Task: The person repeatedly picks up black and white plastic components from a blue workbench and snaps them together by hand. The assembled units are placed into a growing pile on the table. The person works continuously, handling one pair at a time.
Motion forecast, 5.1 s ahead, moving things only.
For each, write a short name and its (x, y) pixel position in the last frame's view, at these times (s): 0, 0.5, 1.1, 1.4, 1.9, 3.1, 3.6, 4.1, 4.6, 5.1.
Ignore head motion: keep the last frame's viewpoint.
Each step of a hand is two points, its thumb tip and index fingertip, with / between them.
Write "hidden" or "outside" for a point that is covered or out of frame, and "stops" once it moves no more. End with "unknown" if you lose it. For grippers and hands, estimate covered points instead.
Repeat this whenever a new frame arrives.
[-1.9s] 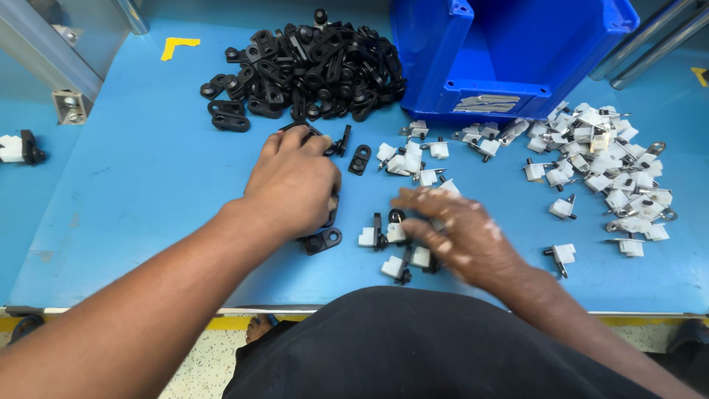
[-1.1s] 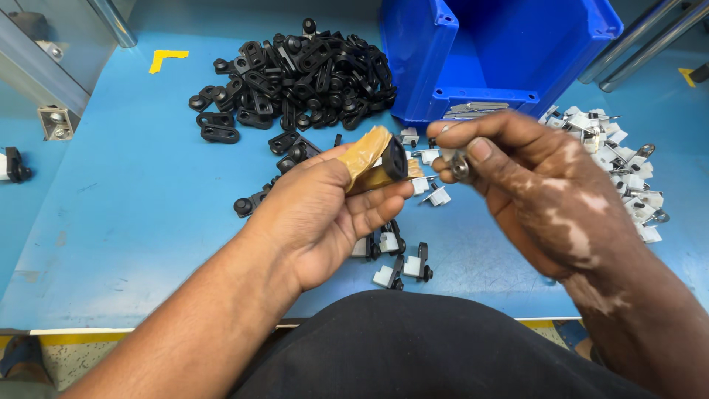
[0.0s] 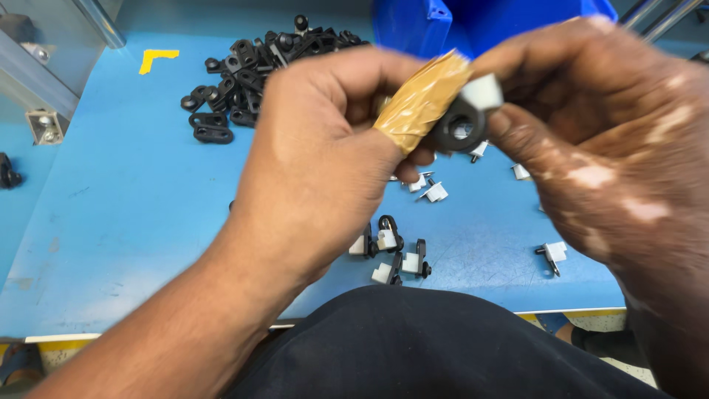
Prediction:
black plastic link: (460, 125) (482, 40) (508, 64) (521, 76) hidden (490, 94) (409, 209) stops
white plastic block with metal pin: (482, 93) (519, 18) (556, 41) (580, 49) (604, 80) (500, 94) (416, 198) stops
black plastic link: hidden hidden hidden hidden hidden hidden (317, 242) (322, 149) (426, 171) (433, 138)
white plastic block with metal pin: (435, 192) (435, 192) (435, 192) (435, 192) (435, 192) (435, 192) (435, 192) (452, 173) (473, 112) hidden
left hand: (446, 93)/(467, 87) (461, 97)/outside (478, 82)/(491, 29) (463, 87)/(489, 15) (476, 86)/(485, 21) (475, 130)/(466, 46) (315, 242)/(323, 217) (310, 153)/(322, 143) (407, 155)/(422, 138) (395, 131)/(431, 145)
right hand: (486, 115)/(491, 78) (511, 58)/(532, 22) (491, 64)/(547, 7) (534, 78)/(566, 33) (539, 86)/(567, 67) (460, 152)/(515, 110) (425, 220)/(417, 202) (452, 184)/(456, 164) (468, 138)/(467, 95) (472, 146)/(486, 104)

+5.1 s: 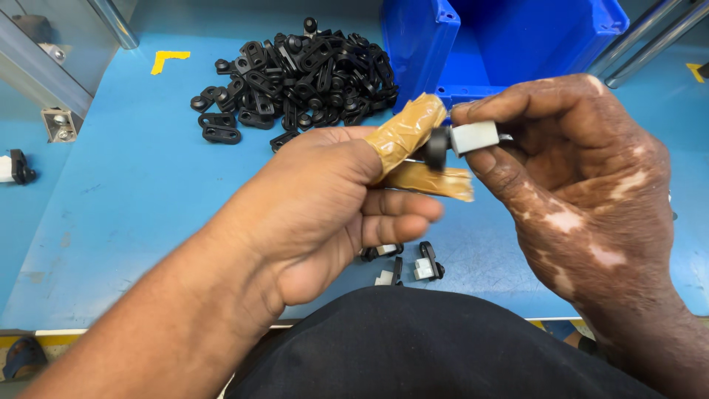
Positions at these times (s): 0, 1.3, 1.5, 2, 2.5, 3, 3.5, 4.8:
white plastic block with metal pin: (418, 207) (418, 207) (418, 207) (418, 207) (418, 207) (418, 207) (422, 233) hidden
black plastic link: (436, 147) (469, 135) (484, 92) (505, 88) (524, 85) (503, 120) hidden hidden
white plastic block with metal pin: (474, 137) (523, 78) hidden (542, 122) (542, 161) (534, 144) hidden hidden
bunch of assembled black and white units: (401, 263) (401, 263) (401, 263) (401, 263) (401, 263) (401, 263) (415, 254) outside
left hand: (399, 139)/(435, 154) (450, 108)/(461, 57) (447, 94)/(464, 40) (472, 92)/(470, 28) (457, 138)/(469, 80) (433, 144)/(447, 106) (399, 307)/(397, 206) (0, 199)/outside
right hand: (475, 158)/(491, 116) (465, 98)/(541, 50) (498, 103)/(541, 64) (486, 111)/(520, 65) (489, 165)/(556, 123) (526, 144)/(550, 117) (425, 278)/(422, 215) (39, 144)/(23, 100)

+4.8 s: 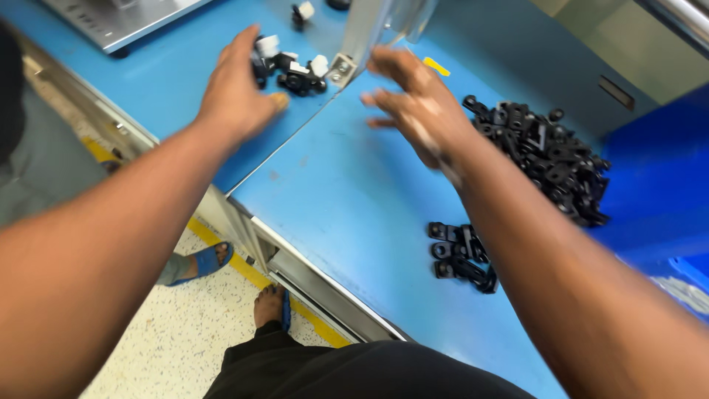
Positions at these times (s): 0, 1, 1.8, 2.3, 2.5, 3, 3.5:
bunch of assembled black and white units: (288, 67) (471, 141) stops
black plastic link: hidden (565, 279) (648, 307) (697, 305) outside outside outside
white plastic block with metal pin: (673, 369) (673, 369) outside outside outside outside outside
left hand: (283, 102)/(251, 24) (568, 316)/(587, 296) (681, 316)/(696, 296) outside outside outside outside
right hand: (374, 101)/(377, 59) (617, 351)/(617, 332) outside outside outside outside outside

